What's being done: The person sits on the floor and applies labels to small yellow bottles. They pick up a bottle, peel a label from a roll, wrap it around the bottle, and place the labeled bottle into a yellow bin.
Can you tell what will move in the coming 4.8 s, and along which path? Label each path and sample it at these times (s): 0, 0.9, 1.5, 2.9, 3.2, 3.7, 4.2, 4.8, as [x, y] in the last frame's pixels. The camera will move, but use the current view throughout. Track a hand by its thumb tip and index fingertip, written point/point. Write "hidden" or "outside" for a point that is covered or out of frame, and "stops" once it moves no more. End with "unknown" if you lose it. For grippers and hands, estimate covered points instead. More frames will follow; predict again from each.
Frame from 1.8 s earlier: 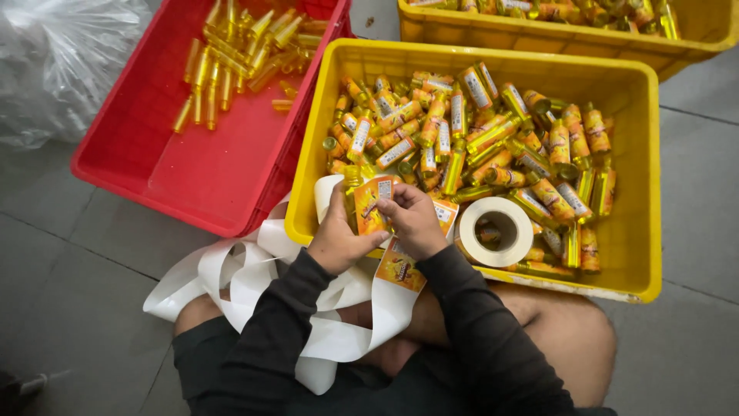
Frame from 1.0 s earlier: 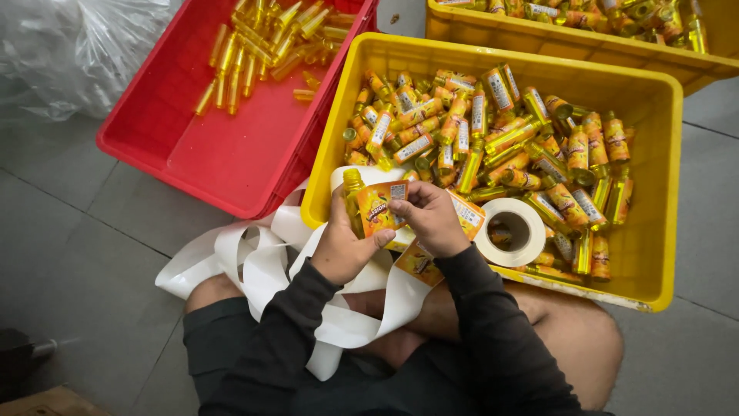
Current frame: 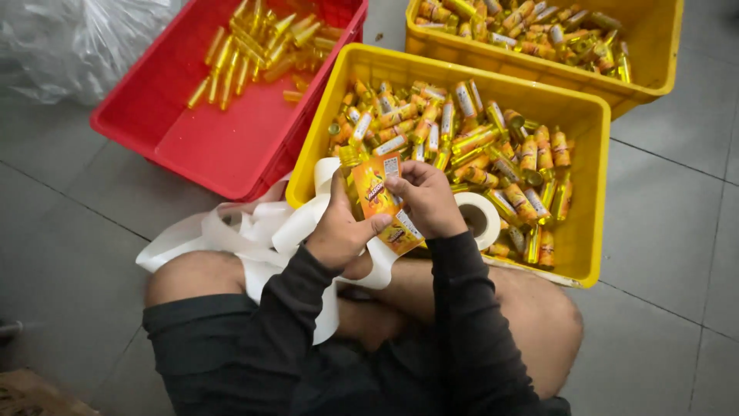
small yellow bottle: [356, 180] [376, 133] [355, 134] [355, 150] [356, 151] [352, 155] [356, 158] [360, 157]
orange sticker label: [378, 185] [398, 148] [368, 134] [373, 148] [371, 148] [367, 155] [371, 153] [374, 149]
left hand: [383, 217]/[359, 169] [388, 168]/[388, 126] [356, 142]/[362, 117] [343, 134]/[358, 138] [347, 140]/[354, 145] [355, 140]/[357, 141] [358, 151]/[359, 151] [363, 152]/[369, 146]
right hand: [380, 179]/[386, 175] [414, 152]/[420, 149] [366, 155]/[393, 131] [362, 178]/[393, 148] [364, 181]/[398, 153] [353, 187]/[391, 158] [360, 181]/[390, 151] [385, 164]/[382, 153]

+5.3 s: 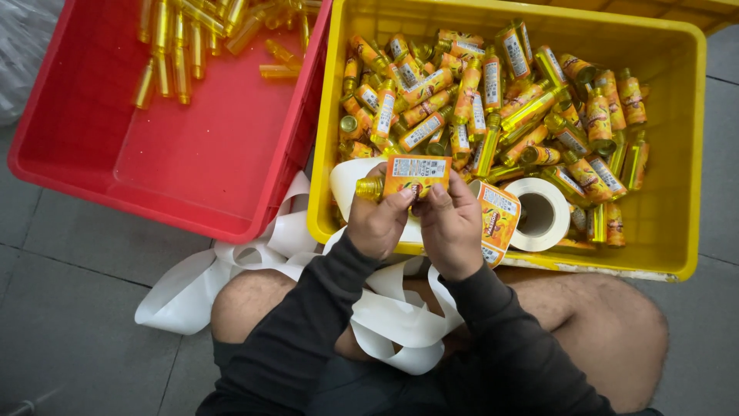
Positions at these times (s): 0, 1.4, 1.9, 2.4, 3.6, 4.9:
small yellow bottle: [402, 187] [406, 183] [404, 179] [406, 180] [408, 182] [419, 120]
orange sticker label: [417, 178] [419, 174] [415, 175] [419, 180] [418, 186] [423, 120]
label strip with white backing: [497, 224] [497, 224] [497, 224] [497, 224] [497, 224] [476, 248]
left hand: [413, 193]/[409, 170] [421, 186]/[406, 171] [415, 185]/[393, 162] [417, 186]/[403, 168] [403, 177]/[396, 170] [461, 249]/[444, 204]
right hand: [435, 186]/[428, 162] [433, 185]/[435, 159] [441, 185]/[438, 158] [442, 185]/[441, 155] [445, 180]/[446, 154] [465, 201]/[503, 163]

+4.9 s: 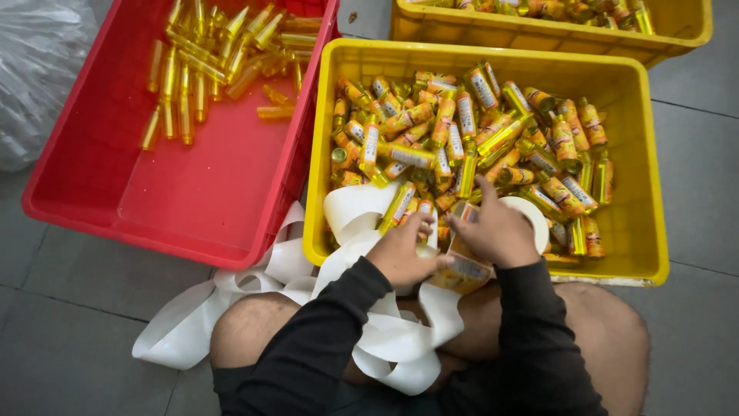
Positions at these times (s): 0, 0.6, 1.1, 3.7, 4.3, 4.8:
label strip with white backing: [462, 261] [453, 248] [436, 248] [502, 197] [428, 136] [430, 189]
orange sticker label: hidden hidden [435, 251] [496, 198] [413, 139] [421, 200]
left hand: [448, 263]/[430, 223] [443, 258]/[439, 230] [416, 221]/[416, 193] [376, 258]/[381, 249] [417, 232]/[379, 144] [400, 220]/[402, 210]
right hand: [449, 218]/[481, 183] [435, 209]/[458, 179] [470, 208]/[456, 176] unknown

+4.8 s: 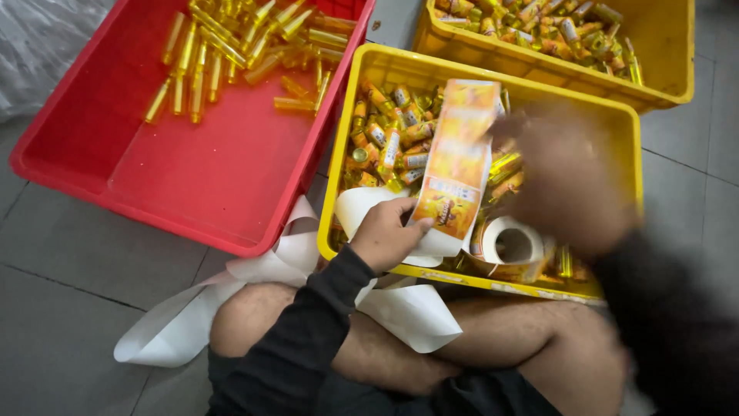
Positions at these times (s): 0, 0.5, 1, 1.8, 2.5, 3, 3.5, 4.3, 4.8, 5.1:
label strip with white backing: [450, 199] [411, 175] [414, 165] stops
orange sticker label: [446, 208] [425, 212] [479, 176] [392, 213] [242, 73] [249, 75] [353, 180] [453, 212] [449, 221] [447, 217]
small yellow bottle: hidden hidden hidden hidden hidden hidden [250, 163] [408, 203] [413, 208] [416, 208]
left hand: [425, 225]/[424, 215] [427, 225]/[432, 223] [382, 225]/[380, 221] [375, 224]/[377, 197] [211, 131]/[207, 120] [263, 133]/[255, 126] [269, 191]/[261, 155] [410, 202]/[406, 185] [405, 205]/[404, 187] [404, 204]/[406, 188]
right hand: [505, 203]/[497, 146] [430, 223]/[428, 207] [503, 176]/[487, 188] [397, 231]/[410, 183] [251, 74]/[244, 81] [253, 103]/[252, 74] [366, 191]/[362, 190] [454, 211]/[454, 205] [448, 216]/[449, 218] [446, 212]/[448, 214]

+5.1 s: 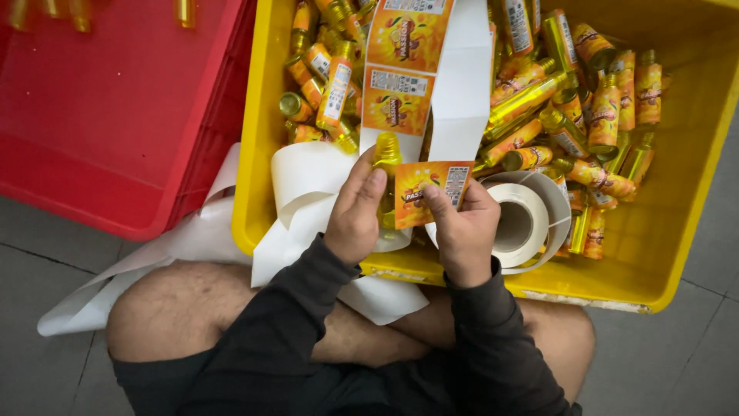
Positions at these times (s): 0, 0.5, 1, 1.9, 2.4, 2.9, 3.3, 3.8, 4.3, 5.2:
orange sticker label: [432, 193] [428, 197] [426, 197] [422, 195] [428, 188] [419, 196] [412, 199] [395, 193] [389, 171] [418, 165]
small yellow bottle: [388, 177] [390, 181] [388, 183] [390, 185] [397, 181] [386, 185] [378, 186] [362, 181] [364, 180] [389, 178]
left hand: [368, 175]/[380, 143] [372, 174]/[387, 143] [372, 175]/[386, 144] [369, 177]/[389, 146] [424, 227]/[413, 161] [387, 175]/[407, 171] [389, 178]/[399, 177] [364, 164]/[382, 169] [394, 187]/[379, 154] [397, 190]/[392, 154]
right hand: [430, 187]/[435, 186] [425, 189]/[431, 190] [424, 190]/[429, 189] [423, 188]/[426, 188] [448, 172]/[429, 189] [433, 180]/[421, 202] [425, 186]/[416, 205] [426, 188]/[419, 197] [378, 224]/[396, 162] [418, 199]/[436, 163]

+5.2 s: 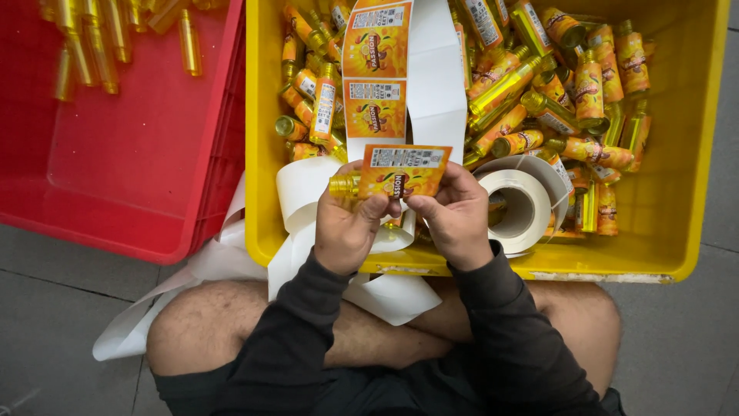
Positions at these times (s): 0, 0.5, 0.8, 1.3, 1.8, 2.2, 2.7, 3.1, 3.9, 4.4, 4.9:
orange sticker label: [404, 172] [404, 166] [400, 168] [400, 173] [397, 175] [399, 175] [399, 173] [398, 178] [402, 182] [401, 185] [400, 189]
right hand: [409, 203]/[424, 168] [412, 199]/[429, 156] [415, 190]/[427, 156] [410, 191]/[422, 156] [412, 193]/[423, 162] [414, 192]/[426, 162] [417, 191]/[430, 167] [418, 189]/[429, 172] [427, 186]/[430, 149] [426, 184]/[426, 156] [425, 188]/[429, 159]

